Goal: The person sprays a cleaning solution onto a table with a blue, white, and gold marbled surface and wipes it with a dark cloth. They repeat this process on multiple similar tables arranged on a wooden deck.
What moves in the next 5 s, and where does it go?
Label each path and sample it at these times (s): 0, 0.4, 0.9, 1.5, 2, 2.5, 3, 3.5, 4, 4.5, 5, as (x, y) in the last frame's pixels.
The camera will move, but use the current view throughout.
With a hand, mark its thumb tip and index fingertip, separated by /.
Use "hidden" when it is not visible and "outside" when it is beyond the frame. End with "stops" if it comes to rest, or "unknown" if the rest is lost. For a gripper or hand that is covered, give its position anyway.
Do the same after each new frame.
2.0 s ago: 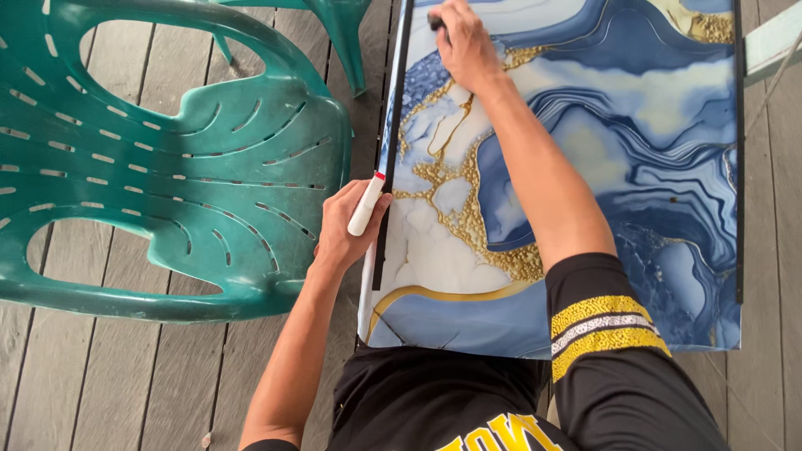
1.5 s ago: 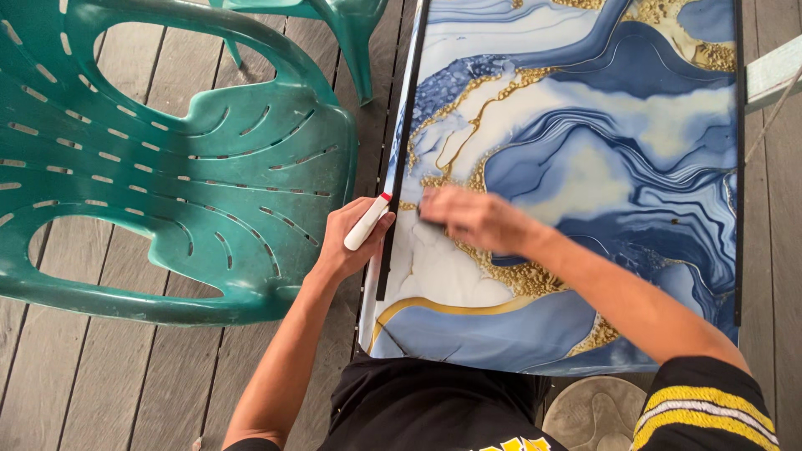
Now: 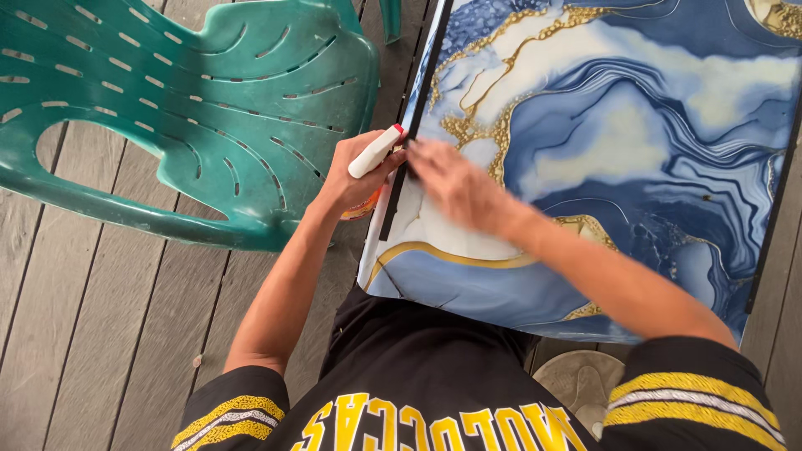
dark cloth: (416, 169) (528, 185) (540, 163) (470, 137) (564, 88) (544, 114) (465, 169) (444, 208) (463, 141) (519, 186) (431, 212)
left hand: (405, 151)/(402, 147) (407, 152)/(403, 148) (403, 151)/(399, 150) (401, 151)/(400, 144) (401, 152)/(398, 150) (404, 150)/(399, 148) (409, 148)/(408, 138) (409, 146)/(408, 135) (412, 143)/(411, 134) (412, 145)/(411, 135) (406, 138)/(404, 130)
right hand: (431, 183)/(414, 153) (531, 199)/(541, 146) (577, 176)/(555, 148) (433, 135)/(443, 118) (540, 77)/(553, 84) (519, 117)/(521, 107) (454, 183)/(468, 178) (410, 231)/(414, 214) (428, 184)/(428, 161) (520, 193)/(491, 158) (421, 265)/(430, 230)

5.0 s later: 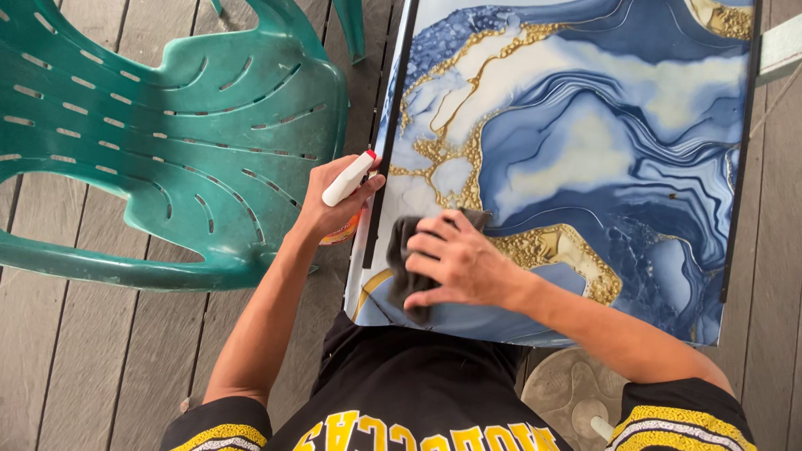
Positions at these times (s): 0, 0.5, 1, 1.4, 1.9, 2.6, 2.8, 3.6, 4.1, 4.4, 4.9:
orange spray bottle with white trigger head: (346, 183) (346, 183) (345, 186) (347, 187) (345, 194) (352, 188) (353, 186) (361, 178) stops
dark cloth: (416, 251) (425, 194) (447, 113) (447, 119) (468, 150) (591, 67) (563, 38) (476, 159) (495, 214) (639, 117) (645, 132)
left hand: (382, 177)/(380, 168) (383, 182)/(381, 173) (381, 185)/(377, 178) (380, 186)/(376, 184) (380, 190)/(380, 179) (385, 185)/(384, 170) (386, 185)/(387, 170) (388, 180)/(389, 160) stops
right hand: (411, 305)/(416, 268) (411, 238)/(413, 234) (428, 120)/(425, 80) (460, 145)/(447, 112) (484, 178)/(468, 158) (585, 89)/(582, 60) (545, 68)/(544, 34) (489, 172)/(474, 147) (515, 228)/(495, 206) (629, 136)/(632, 101) (630, 157)/(633, 123)

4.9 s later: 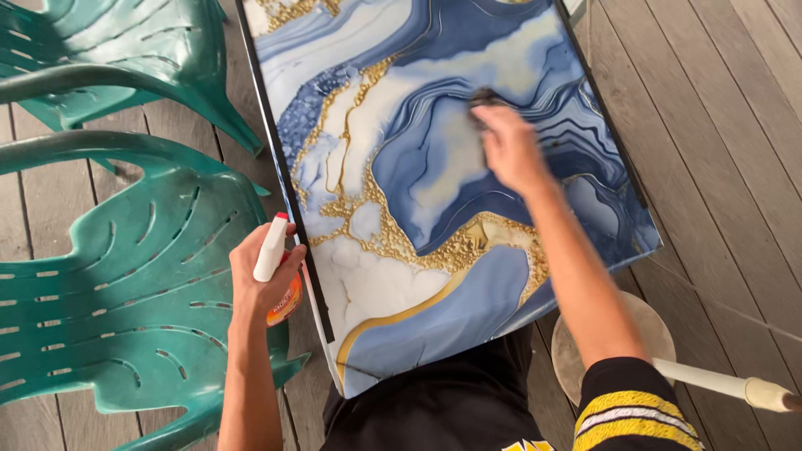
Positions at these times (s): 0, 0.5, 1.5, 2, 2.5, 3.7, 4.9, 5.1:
orange spray bottle with white trigger head: (272, 256) (269, 229) (297, 190) (289, 164) (268, 174) (300, 122) (269, 131) (242, 137)
dark cloth: (485, 106) (509, 153) (370, 147) (546, 79) (468, 105) (551, 101) (366, 41) (337, 149)
left hand: (301, 247)/(292, 228) (294, 228)/(291, 207) (322, 195)/(328, 173) (313, 153)/(310, 136) (290, 149)/(283, 138) (358, 146)/(378, 107) (332, 145)/(334, 102) (301, 138)/(296, 99)
right hand: (487, 130)/(471, 104) (510, 165)/(499, 140) (399, 175)/(375, 157) (550, 96)/(540, 67) (479, 134)/(461, 111) (552, 123)/(541, 98) (374, 58)/(347, 40) (344, 147)/(323, 146)

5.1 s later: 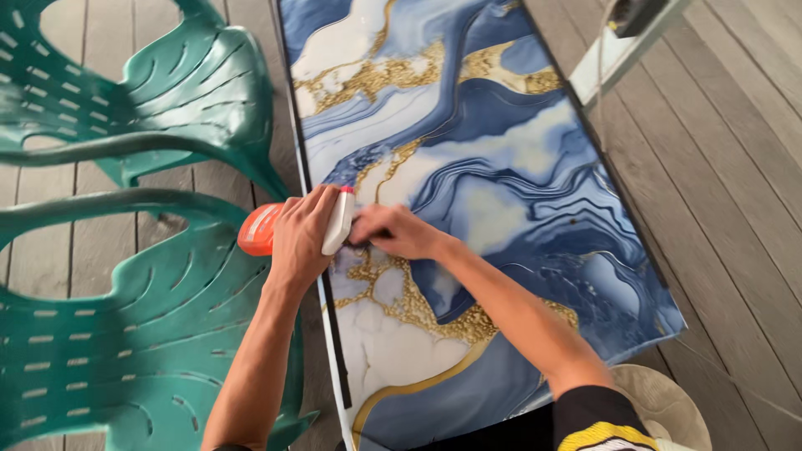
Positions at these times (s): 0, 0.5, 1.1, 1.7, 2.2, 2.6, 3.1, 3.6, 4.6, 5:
orange spray bottle with white trigger head: (288, 227) (269, 254) (296, 238) (290, 234) (287, 236) (285, 238) (290, 229) (317, 149) hidden hidden
dark cloth: (371, 233) (324, 165) (334, 217) (338, 238) (313, 219) (303, 163) (325, 141) (493, 100) hidden hidden
left hand: (341, 227)/(340, 194) (299, 242)/(295, 209) (305, 241)/(297, 212) (297, 234)/(290, 217) (294, 235)/(283, 226) (296, 238)/(284, 226) (302, 233)/(289, 219) (332, 148)/(318, 108) unknown
right hand: (377, 231)/(358, 230) (340, 165)/(309, 165) (356, 206)/(331, 212) (360, 232)/(340, 239) (339, 222)/(315, 228) (321, 168)/(291, 161) (333, 154)/(302, 135) (496, 116)/(470, 85) unknown

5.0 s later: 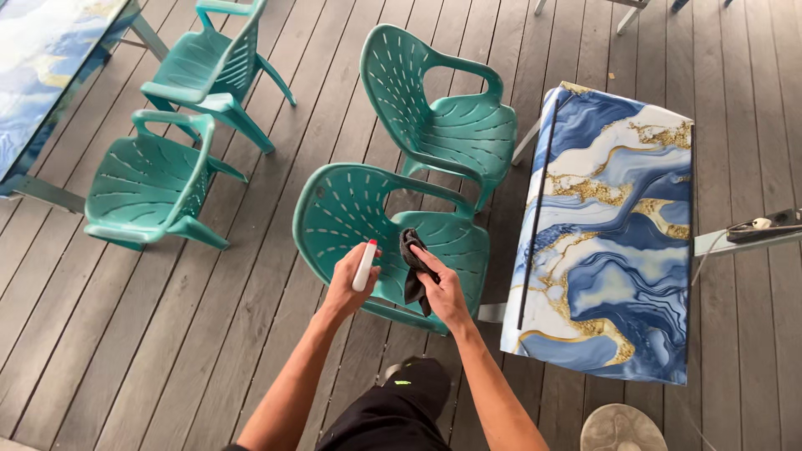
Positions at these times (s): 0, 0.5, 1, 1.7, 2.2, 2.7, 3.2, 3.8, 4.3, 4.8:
orange spray bottle with white trigger head: (363, 267) (163, 207) (88, 73) outside outside outside outside outside outside outside
dark cloth: (415, 264) (262, 178) (186, 72) outside outside outside outside outside outside outside
left hand: (378, 265)/(378, 252) (179, 196)/(177, 183) (106, 71)/(103, 62) outside outside outside outside outside outside outside
right hand: (418, 272)/(411, 245) (266, 183)/(259, 161) (188, 73)/(188, 55) outside outside outside outside outside outside outside

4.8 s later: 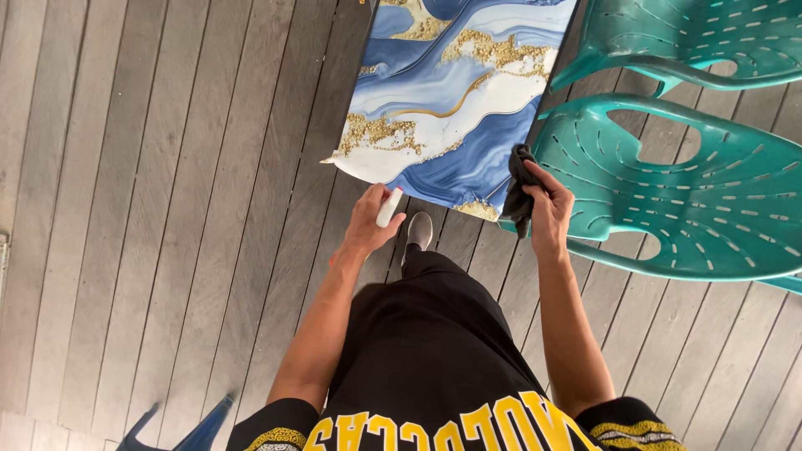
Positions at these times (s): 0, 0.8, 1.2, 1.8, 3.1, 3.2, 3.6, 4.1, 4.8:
orange spray bottle with white trigger head: (388, 209) (398, 181) (346, 129) (389, 107) (397, 116) (386, 123) (355, 144) (373, 173) (369, 176)
dark cloth: (519, 189) (496, 238) (475, 212) (495, 186) (494, 190) (492, 188) (490, 181) (483, 159) (485, 173)
left hand: (402, 215)/(387, 197) (405, 189)/(407, 164) (358, 133)/(350, 121) (404, 115)/(394, 91) (409, 121)/(406, 102) (399, 131)/(398, 115) (367, 147)/(365, 135) (382, 174)/(379, 163) (383, 176)/(382, 168)
right hand: (529, 188)/(526, 163) (504, 239)/(511, 219) (485, 210)/(489, 192) (503, 185)/(504, 168) (500, 189)/(500, 174) (499, 188)/(499, 174) (493, 186)/(493, 171) (478, 172)/(480, 155) (477, 184)/(482, 169)

